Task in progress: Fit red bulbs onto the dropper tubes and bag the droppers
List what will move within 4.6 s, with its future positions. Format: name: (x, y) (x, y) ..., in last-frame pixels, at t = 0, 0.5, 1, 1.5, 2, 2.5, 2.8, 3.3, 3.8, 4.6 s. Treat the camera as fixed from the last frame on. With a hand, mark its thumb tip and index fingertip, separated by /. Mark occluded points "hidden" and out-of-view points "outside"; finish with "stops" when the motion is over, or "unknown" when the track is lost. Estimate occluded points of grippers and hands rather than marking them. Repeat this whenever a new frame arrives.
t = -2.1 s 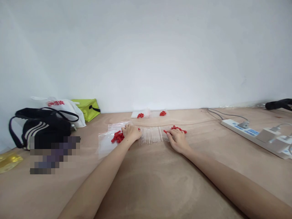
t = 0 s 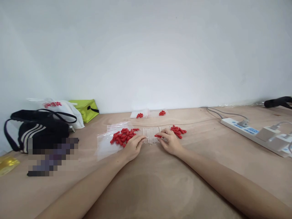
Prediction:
red rubber bulb: (158, 136) (156, 139) (156, 141) (157, 143) (161, 140) (161, 144) (160, 144) (160, 135) (179, 116) (185, 127)
clear glass dropper tube: (147, 138) (148, 139) (149, 142) (149, 143) (152, 141) (151, 144) (150, 144) (151, 140) (184, 125) (189, 135)
left hand: (143, 140)/(147, 138) (147, 140)/(151, 139) (148, 143)/(153, 141) (148, 144)/(154, 143) (149, 143)/(151, 141) (148, 144)/(149, 146) (148, 144)/(149, 147) (149, 142)/(151, 142) (137, 144)/(137, 140) (130, 147)/(131, 145)
right hand: (159, 137)/(156, 136) (156, 141)/(153, 139) (156, 143)/(153, 143) (157, 144)/(154, 144) (159, 143)/(159, 142) (157, 146)/(158, 146) (156, 147)/(157, 147) (155, 140)/(156, 133) (178, 120)/(178, 121) (181, 128)/(185, 133)

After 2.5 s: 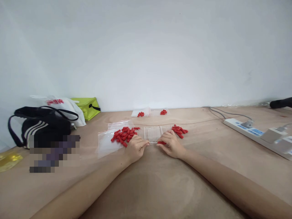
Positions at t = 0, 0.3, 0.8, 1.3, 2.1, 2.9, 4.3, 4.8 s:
red rubber bulb: (162, 143) (161, 143) (161, 135) (181, 115) (186, 126) hidden (186, 127) (186, 127)
clear glass dropper tube: (151, 143) (151, 143) (152, 139) (186, 125) (191, 135) stops
red rubber bulb: hidden hidden hidden hidden hidden (177, 125) (162, 134) (159, 139)
left hand: (149, 143)/(150, 145) (149, 143)/(150, 146) (150, 141)/(152, 141) (138, 143)/(138, 138) (130, 145)/(132, 144) (128, 143)/(130, 143) (144, 136)/(145, 137) (146, 140)/(150, 140)
right hand: (158, 145)/(159, 145) (157, 146)/(157, 146) (156, 139)/(157, 132) (180, 119)/(180, 120) (183, 128)/(186, 133) (177, 126)/(178, 126) (162, 136)/(159, 134) (159, 142)/(156, 141)

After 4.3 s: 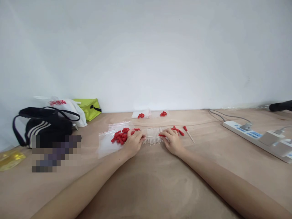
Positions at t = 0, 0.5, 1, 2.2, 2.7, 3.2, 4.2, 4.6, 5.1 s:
red rubber bulb: (162, 135) (158, 140) (157, 142) (159, 144) (157, 144) (165, 130) (182, 127) stops
clear glass dropper tube: (146, 137) (149, 141) (150, 143) (150, 144) (150, 144) (153, 134) hidden hidden (190, 137)
red rubber bulb: hidden hidden hidden hidden hidden hidden hidden (172, 123) (160, 138)
left hand: (144, 137)/(145, 138) (146, 141)/(150, 141) (146, 143)/(151, 143) (147, 143)/(147, 146) (147, 143)/(148, 146) (149, 139)/(149, 137) (152, 144)/(149, 138) (148, 137)/(146, 135) (152, 133)/(146, 133)
right hand: (162, 137)/(159, 136) (158, 143)/(155, 142) (157, 142)/(153, 143) (156, 145)/(157, 146) (155, 145)/(155, 146) (160, 131)/(162, 127) (177, 127)/(179, 129) (174, 124)/(174, 127) (162, 139)/(160, 138)

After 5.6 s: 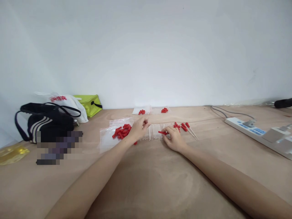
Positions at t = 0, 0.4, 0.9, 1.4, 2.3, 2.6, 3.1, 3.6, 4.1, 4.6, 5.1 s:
red rubber bulb: (162, 133) (160, 136) (160, 138) (158, 140) (160, 141) (159, 141) (162, 133) (185, 116) hidden hidden hidden
clear glass dropper tube: (149, 126) (151, 136) (152, 138) (151, 140) (153, 141) (153, 141) (153, 137) (185, 128) hidden hidden hidden
red rubber bulb: hidden hidden hidden hidden hidden hidden hidden hidden hidden (176, 123) (166, 128)
left hand: (149, 124)/(149, 124) (147, 137)/(152, 136) (149, 139)/(153, 138) (148, 139)/(155, 140) (151, 140)/(151, 142) (151, 140)/(152, 143) (151, 140)/(153, 139) (152, 140)/(151, 133) (157, 134)/(155, 132) (164, 127)/(161, 126) (151, 124)/(152, 125)
right hand: (164, 135)/(162, 134) (161, 139)/(156, 136) (158, 139)/(156, 140) (158, 141)/(156, 141) (159, 141)/(160, 143) (157, 142)/(158, 144) (160, 136)/(159, 135) (184, 118)/(183, 117) (175, 126)/(177, 127) (176, 122)/(177, 124) (165, 130)/(164, 128)

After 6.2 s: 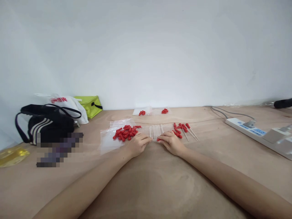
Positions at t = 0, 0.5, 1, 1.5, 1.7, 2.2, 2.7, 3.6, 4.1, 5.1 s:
red rubber bulb: (159, 140) (160, 140) (162, 140) (162, 142) (162, 141) (163, 140) (161, 140) (186, 120) (186, 126) hidden
clear glass dropper tube: (152, 140) (153, 140) (153, 140) (154, 142) (154, 141) (153, 141) (153, 141) (190, 131) (193, 134) hidden
left hand: (148, 141)/(154, 141) (148, 141)/(154, 142) (150, 141)/(155, 142) (149, 142)/(155, 143) (150, 141)/(155, 142) (150, 140)/(151, 143) (151, 141)/(152, 143) (150, 141)/(152, 138) (150, 141)/(151, 138) (150, 131)/(148, 134)
right hand: (159, 141)/(156, 141) (159, 142)/(157, 143) (158, 142)/(159, 142) (157, 144)/(158, 144) (157, 143)/(158, 142) (160, 142)/(161, 142) (159, 142)/(159, 142) (184, 122)/(185, 122) (186, 132)/(190, 132) (160, 143)/(160, 139)

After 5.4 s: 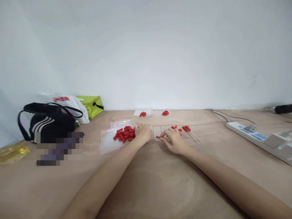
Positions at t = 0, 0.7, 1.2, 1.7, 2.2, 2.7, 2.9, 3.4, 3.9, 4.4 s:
clear glass dropper tube: hidden (148, 138) (151, 138) (151, 139) (153, 140) stops
left hand: (151, 129)/(149, 132) (145, 137)/(147, 138) (148, 138)/(148, 139) (149, 139)/(150, 140) (147, 139)/(153, 141) (148, 141)/(154, 142) (148, 141)/(154, 142) (148, 141)/(155, 143) (152, 140)/(152, 142) (152, 141)/(151, 144)
right hand: (161, 139)/(162, 139) (166, 140)/(162, 138) (163, 142)/(159, 139) (163, 142)/(159, 140) (162, 141)/(158, 140) (161, 142)/(158, 142) (161, 143)/(159, 144) (159, 144)/(159, 144) (161, 142)/(161, 141) (159, 143)/(159, 144)

